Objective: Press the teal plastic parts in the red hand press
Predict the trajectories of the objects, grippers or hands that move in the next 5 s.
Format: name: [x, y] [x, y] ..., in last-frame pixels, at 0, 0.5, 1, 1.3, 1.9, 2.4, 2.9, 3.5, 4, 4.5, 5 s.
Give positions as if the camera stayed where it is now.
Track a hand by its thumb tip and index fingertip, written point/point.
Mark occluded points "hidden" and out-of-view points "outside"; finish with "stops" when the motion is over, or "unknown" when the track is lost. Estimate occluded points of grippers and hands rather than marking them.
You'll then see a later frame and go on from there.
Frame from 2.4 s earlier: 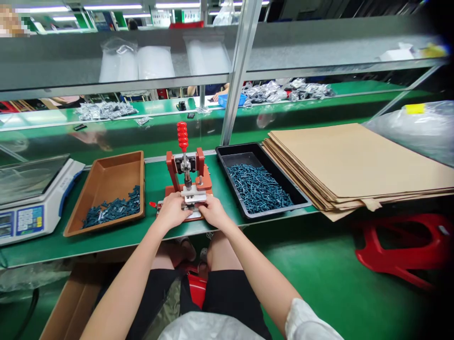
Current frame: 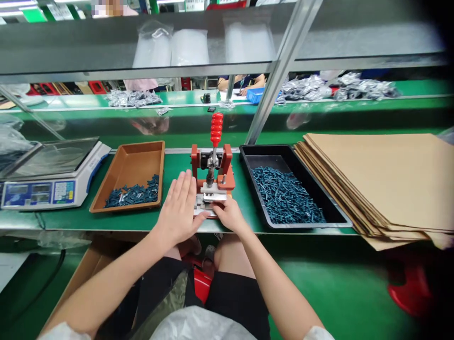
red ribbed press lever: [216, 129] [216, 129] [216, 129] [216, 129] [216, 129] [216, 129] [216, 129] [209, 168] [215, 171] [210, 169] [206, 170]
small red toggle clamp handle: [168, 197] [168, 197] [168, 197] [168, 197] [165, 194] [168, 195] [187, 175] hidden hidden hidden hidden
left hand: [197, 208]/[187, 180] [195, 216]/[193, 193] [203, 207]/[205, 202] [198, 204]/[200, 194] [176, 192]/[172, 190] [158, 171]/[165, 167] [181, 175]/[183, 167] [222, 167]/[224, 159] [216, 176]/[221, 159] [211, 162]/[222, 167] [213, 160]/[217, 175]

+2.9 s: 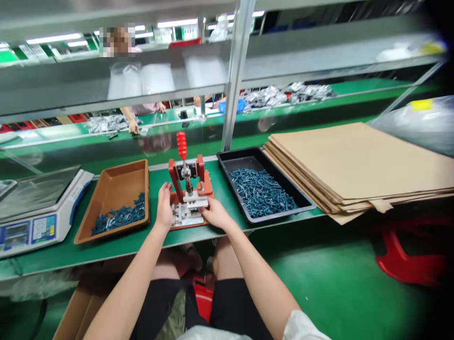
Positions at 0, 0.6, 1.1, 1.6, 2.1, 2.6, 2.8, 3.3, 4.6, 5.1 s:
red ribbed press lever: [182, 145] [182, 180] [188, 182] [184, 181] [182, 182] [178, 182] [180, 180] [182, 182] [180, 147] [180, 147]
small red toggle clamp handle: [170, 189] hidden hidden hidden hidden hidden hidden hidden [159, 206] [152, 212]
left hand: [165, 190]/[167, 182] [191, 178]/[194, 171] [188, 186]/[191, 171] [182, 175]/[193, 178] [184, 173]/[191, 185] [183, 167]/[185, 187] [183, 167]/[188, 186] [184, 167]/[189, 185] [151, 198]/[167, 198] [156, 203]/[160, 202]

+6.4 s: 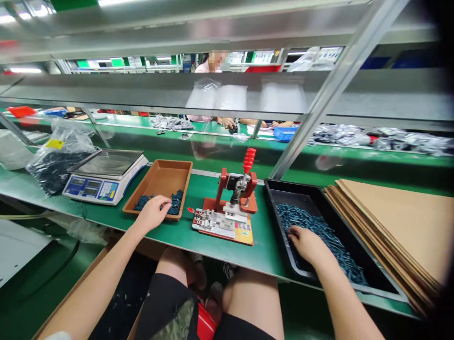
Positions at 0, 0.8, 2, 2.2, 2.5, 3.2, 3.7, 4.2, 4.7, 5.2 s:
red ribbed press lever: [249, 161] [249, 161] [249, 161] [249, 161] [249, 161] [249, 161] [249, 161] [249, 161] [249, 161] [250, 195]
flat teal plastic part: hidden [196, 200] [224, 221] [223, 221] [224, 221] hidden hidden hidden hidden hidden
left hand: [168, 205]/[170, 205] [190, 201]/[192, 197] [225, 226]/[225, 217] [225, 227]/[225, 218] [226, 226]/[225, 218] [228, 222]/[226, 220] [228, 225]/[226, 222] [196, 193]/[197, 186] [222, 193]/[214, 180] [271, 200]/[279, 185]
right hand: [290, 233]/[286, 232] [263, 233]/[259, 230] [231, 221]/[227, 215] [232, 222]/[227, 214] [232, 222]/[227, 214] [232, 222]/[226, 213] [232, 221]/[228, 214] [232, 221]/[227, 215] [236, 223]/[231, 211] [239, 223]/[233, 214]

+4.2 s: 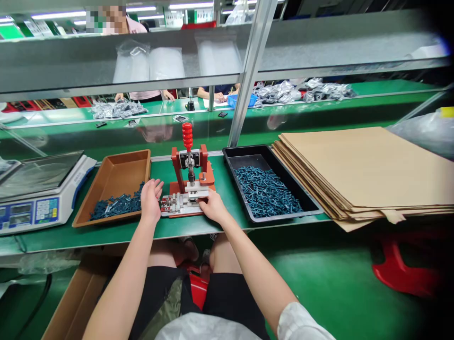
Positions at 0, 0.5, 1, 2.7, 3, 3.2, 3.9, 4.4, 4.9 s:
red ribbed press lever: [187, 136] [187, 136] [195, 170] [189, 133] stops
flat teal plastic part: hidden hidden hidden hidden hidden hidden [116, 191] [187, 199] [192, 198]
teal plastic pin: hidden hidden hidden hidden hidden hidden [257, 187] [221, 201] [215, 201]
left hand: [153, 184]/[155, 177] [176, 176]/[168, 165] [211, 170]/[216, 153] [121, 286]/[119, 281] [111, 240]/[119, 238] [116, 203]/[116, 203] [113, 192]/[113, 189] [186, 200]/[188, 201] [191, 198]/[192, 198]
right hand: [198, 199]/[192, 195] [203, 200]/[197, 190] [205, 198]/[198, 192] [245, 199]/[243, 195] [253, 192]/[253, 195] [255, 193]/[255, 195] [261, 187]/[254, 185] [223, 202]/[219, 202] [217, 203]/[213, 199]

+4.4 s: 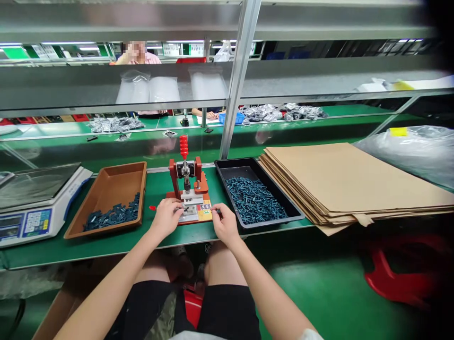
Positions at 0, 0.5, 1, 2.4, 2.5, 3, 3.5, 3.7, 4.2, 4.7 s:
red ribbed press lever: [184, 146] [184, 146] [184, 146] [184, 146] [184, 146] [184, 146] [185, 171] [186, 175] [188, 143] [184, 146]
small red toggle clamp handle: [152, 208] [152, 208] [152, 208] [156, 206] [161, 203] hidden hidden hidden hidden [168, 205]
teal plastic pin: [214, 209] [208, 210] [199, 208] hidden hidden hidden hidden hidden hidden hidden
left hand: [181, 209]/[183, 210] [185, 207]/[187, 207] [190, 213]/[188, 208] [165, 197]/[163, 189] [166, 193]/[164, 185] [173, 172]/[168, 161] [188, 173]/[196, 172] [187, 175]/[195, 170] [187, 134]/[193, 146] [173, 203]/[172, 201]
right hand: [215, 210]/[212, 210] [210, 211]/[206, 208] [202, 208]/[200, 208] [194, 208]/[188, 205] [194, 208]/[189, 204] [195, 207]/[190, 204] [198, 209]/[190, 206] [198, 208]/[189, 205] [198, 206]/[191, 205] [193, 209]/[187, 199]

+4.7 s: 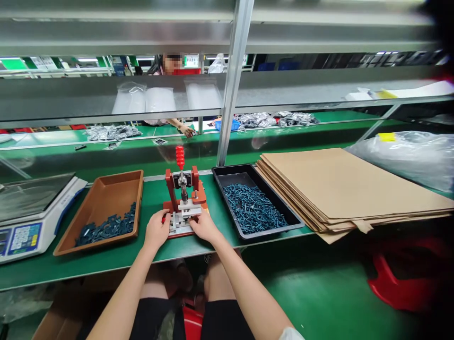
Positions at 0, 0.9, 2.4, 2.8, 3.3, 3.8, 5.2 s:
small red toggle clamp handle: [165, 216] [150, 217] stops
flat teal plastic part: hidden hidden hidden [136, 216] [179, 216] [184, 217] hidden
left hand: [169, 213]/[169, 211] [168, 266]/[174, 260] [113, 212]/[113, 215] [139, 216]/[141, 210] [179, 216]/[181, 219] [185, 215]/[184, 215] [187, 224]/[186, 222]
right hand: [190, 219]/[184, 210] [176, 276]/[167, 278] [232, 202]/[231, 199] [214, 220]/[208, 217] [216, 222]/[211, 222] [209, 219]/[204, 218] [190, 220]/[185, 218]

